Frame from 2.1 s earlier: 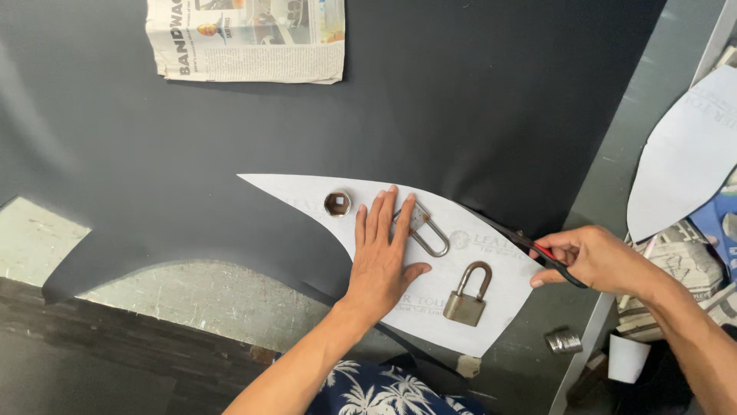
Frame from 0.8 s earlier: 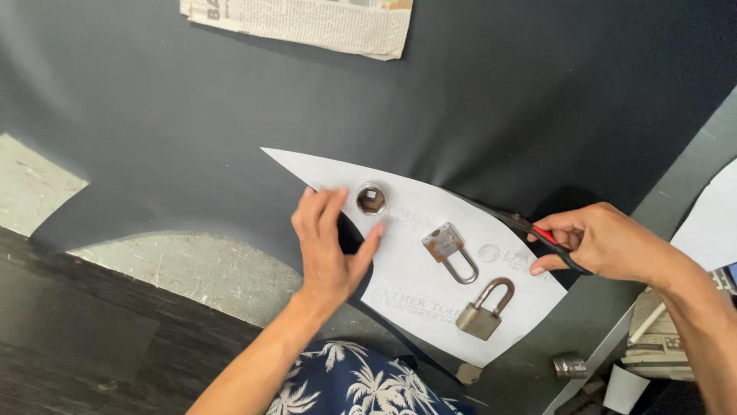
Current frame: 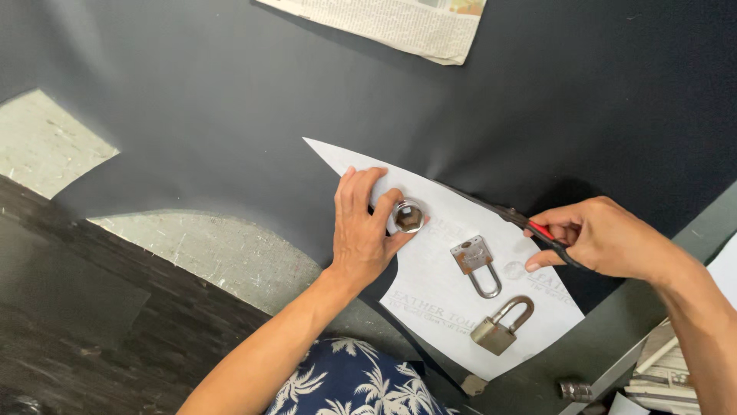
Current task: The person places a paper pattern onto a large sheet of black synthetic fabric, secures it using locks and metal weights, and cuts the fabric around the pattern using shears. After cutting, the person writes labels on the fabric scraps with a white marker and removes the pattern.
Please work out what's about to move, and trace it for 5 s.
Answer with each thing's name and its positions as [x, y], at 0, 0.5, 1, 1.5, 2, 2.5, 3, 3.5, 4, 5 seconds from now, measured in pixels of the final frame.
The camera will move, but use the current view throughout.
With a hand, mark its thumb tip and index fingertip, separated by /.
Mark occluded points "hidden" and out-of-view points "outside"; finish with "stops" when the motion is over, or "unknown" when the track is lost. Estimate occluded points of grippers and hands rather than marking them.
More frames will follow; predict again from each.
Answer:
red and black shears: [518, 219] [493, 204] [453, 189] [429, 180] [410, 175] [397, 171] [442, 323] [362, 345] [336, 334] [338, 328]
left hand: [419, 226]/[400, 194] [416, 227]/[399, 193] [414, 231]/[400, 194] [413, 233]/[400, 193] [415, 234]/[402, 195] [416, 236]/[402, 198] [327, 243]/[307, 219] [312, 258]/[302, 250] [309, 262]/[299, 252] [308, 262]/[297, 252]
right hand: [522, 267]/[524, 236] [496, 252]/[501, 220] [462, 239]/[471, 213] [439, 232]/[453, 210] [419, 230]/[429, 200] [404, 229]/[416, 193] [442, 393]/[444, 359] [348, 393]/[353, 369] [302, 369]/[320, 347] [304, 365]/[322, 349]

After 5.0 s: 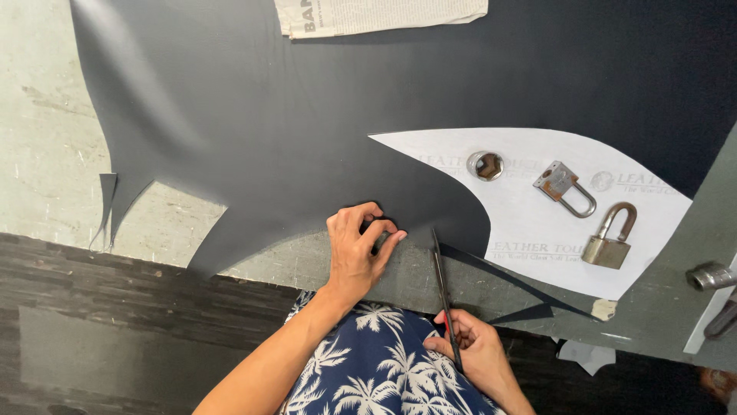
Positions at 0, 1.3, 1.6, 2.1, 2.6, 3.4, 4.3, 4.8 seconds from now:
red and black shears: [444, 302] [452, 273] [457, 262] [455, 238] [452, 224] [436, 199] [488, 231] [494, 269]
large black fabric sheet: [386, 83] [386, 83] [386, 83] [386, 83] [386, 83] [386, 83] [377, 83] [370, 89]
left hand: [405, 237]/[393, 230] [407, 236]/[396, 231] [406, 234]/[396, 229] [407, 235]/[395, 229] [407, 234]/[395, 227] [409, 234]/[396, 226] [314, 191]/[305, 186] [344, 213]/[335, 191]
right hand: [426, 343]/[436, 326] [439, 316]/[446, 302] [447, 306]/[455, 291] [454, 288]/[462, 274] [451, 270]/[459, 256] [435, 246]/[448, 233] [473, 284]/[477, 265] [501, 317]/[508, 297]

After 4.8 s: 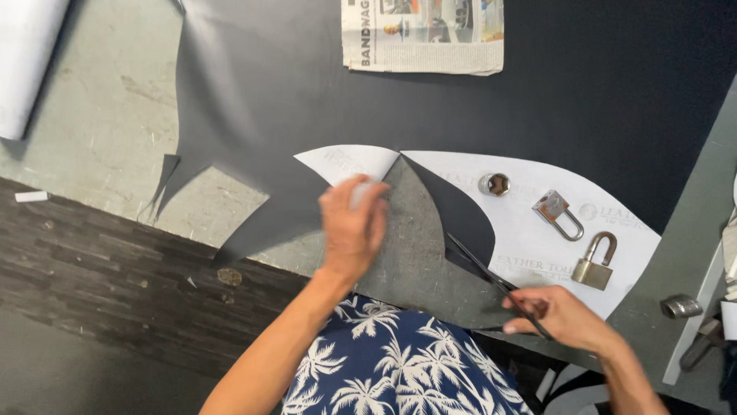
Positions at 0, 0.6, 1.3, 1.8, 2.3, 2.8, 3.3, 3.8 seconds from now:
red and black shears: [500, 284] [518, 300] [507, 278] [497, 265] [512, 239] [572, 156] [536, 153] [525, 151]
large black fabric sheet: [409, 110] [434, 107] stops
left hand: [379, 209]/[376, 186] [457, 265]/[430, 211] [464, 264]/[430, 207] [428, 205]/[414, 175] [439, 203]/[437, 177] [469, 190]/[456, 157] [475, 188]/[456, 158] [478, 190]/[454, 158]
right hand: [507, 328]/[512, 312] [534, 337]/[526, 315] [521, 317]/[519, 298] [501, 308]/[501, 293] [519, 278]/[524, 261] [601, 186]/[590, 161] [564, 184]/[561, 164] [550, 184]/[551, 159]

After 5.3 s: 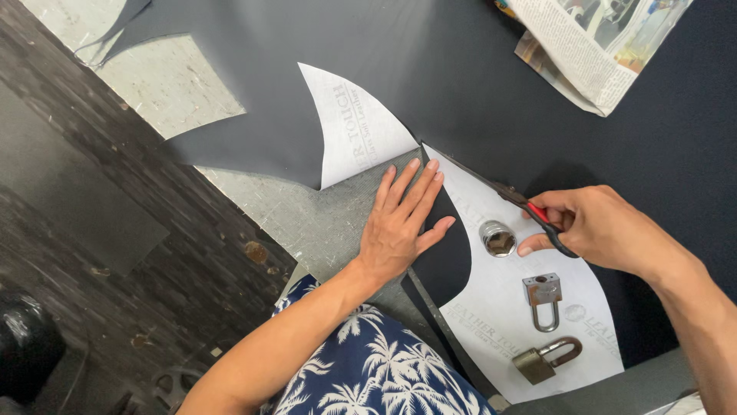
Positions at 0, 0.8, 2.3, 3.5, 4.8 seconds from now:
red and black shears: [516, 198] [504, 191] [519, 327] outside outside
steel hex socket: [497, 239] [497, 239] [504, 240] [644, 334] [644, 334]
white curved pattern piece: [521, 290] [521, 290] [521, 290] [550, 310] [489, 240]
white marker: hidden hidden hidden outside [591, 376]
left hand: [451, 221]/[441, 176] [447, 222]/[438, 178] [482, 290]/[548, 253] outside/[650, 404] [533, 352]/[573, 324]
right hand: [515, 252]/[535, 228] [511, 245]/[526, 218] [485, 335]/[487, 333] outside [596, 371]/[597, 352]

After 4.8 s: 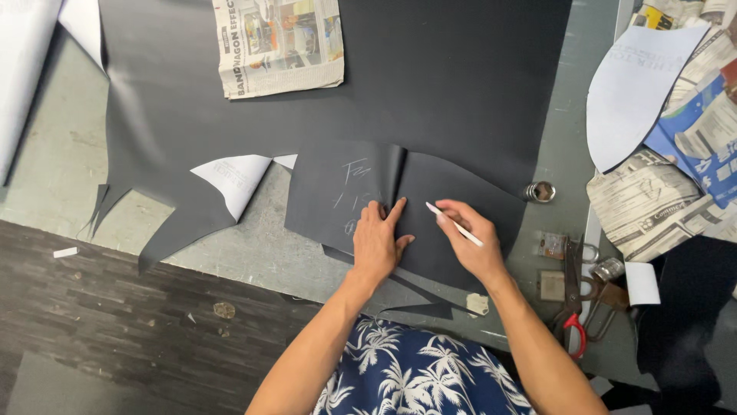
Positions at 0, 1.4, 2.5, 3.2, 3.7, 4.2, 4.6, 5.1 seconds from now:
white curved pattern piece: [340, 194] [343, 192] [355, 196] [420, 212] [435, 219] [464, 209] [195, 170] [201, 185]
cut black fabric piece: [461, 207] [461, 207] [461, 207] [334, 216] [329, 238] [343, 283] [267, 246] [198, 212]
large black fabric sheet: [322, 115] [322, 115] [322, 115] [306, 128] [203, 119] stops
white marker: [455, 225] [451, 271] [522, 285] [527, 280] [528, 294] [441, 287] [43, 134] [222, 131]
left hand: [412, 240]/[403, 197] [394, 247]/[403, 199] [293, 213]/[286, 205] [230, 180]/[189, 170] [307, 235]/[301, 202] [373, 306]/[393, 264] [222, 253]/[188, 232] [158, 190]/[143, 171]
right hand: [442, 215]/[439, 205] [435, 261]/[431, 256] [499, 270]/[514, 259] [497, 261]/[517, 251] [495, 269]/[511, 261] [382, 214]/[416, 210] outside [193, 138]/[190, 123]

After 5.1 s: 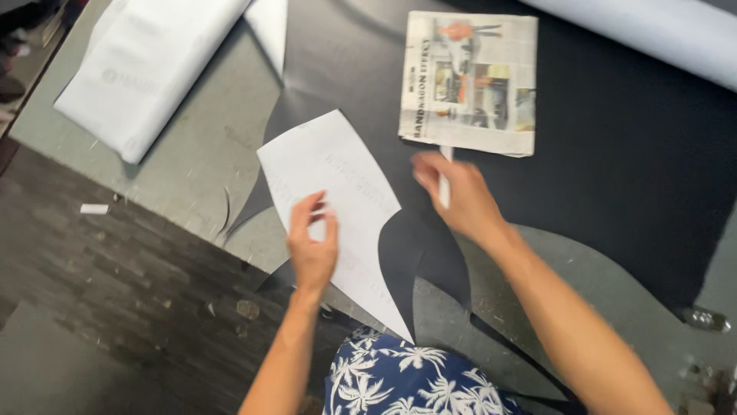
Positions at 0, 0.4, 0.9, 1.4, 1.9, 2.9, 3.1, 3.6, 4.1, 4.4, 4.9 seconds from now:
white curved pattern piece: [340, 207] [342, 197] [346, 186] [350, 176] [353, 172] [350, 178] [355, 177] [353, 172] [351, 176] [352, 178] [352, 172]
cut black fabric piece: [400, 254] [403, 243] [618, 222] [581, 261] [586, 272] [586, 271] [593, 277] [586, 270] [587, 264] stops
white marker: [444, 179] [441, 234] hidden hidden hidden [721, 366] [718, 363] [710, 357] [705, 352] [702, 350] [693, 346]
left hand: [336, 215]/[325, 193] [360, 220]/[347, 186] unknown
right hand: [416, 179]/[414, 163] [417, 240]/[426, 228] [699, 304]/[711, 298] [672, 317]/[680, 310] [675, 323]/[681, 316] [674, 333]/[686, 330] [674, 330]/[683, 328] [667, 324]/[676, 320] [658, 316]/[665, 314] [658, 318]/[667, 316] [653, 317]/[662, 309]

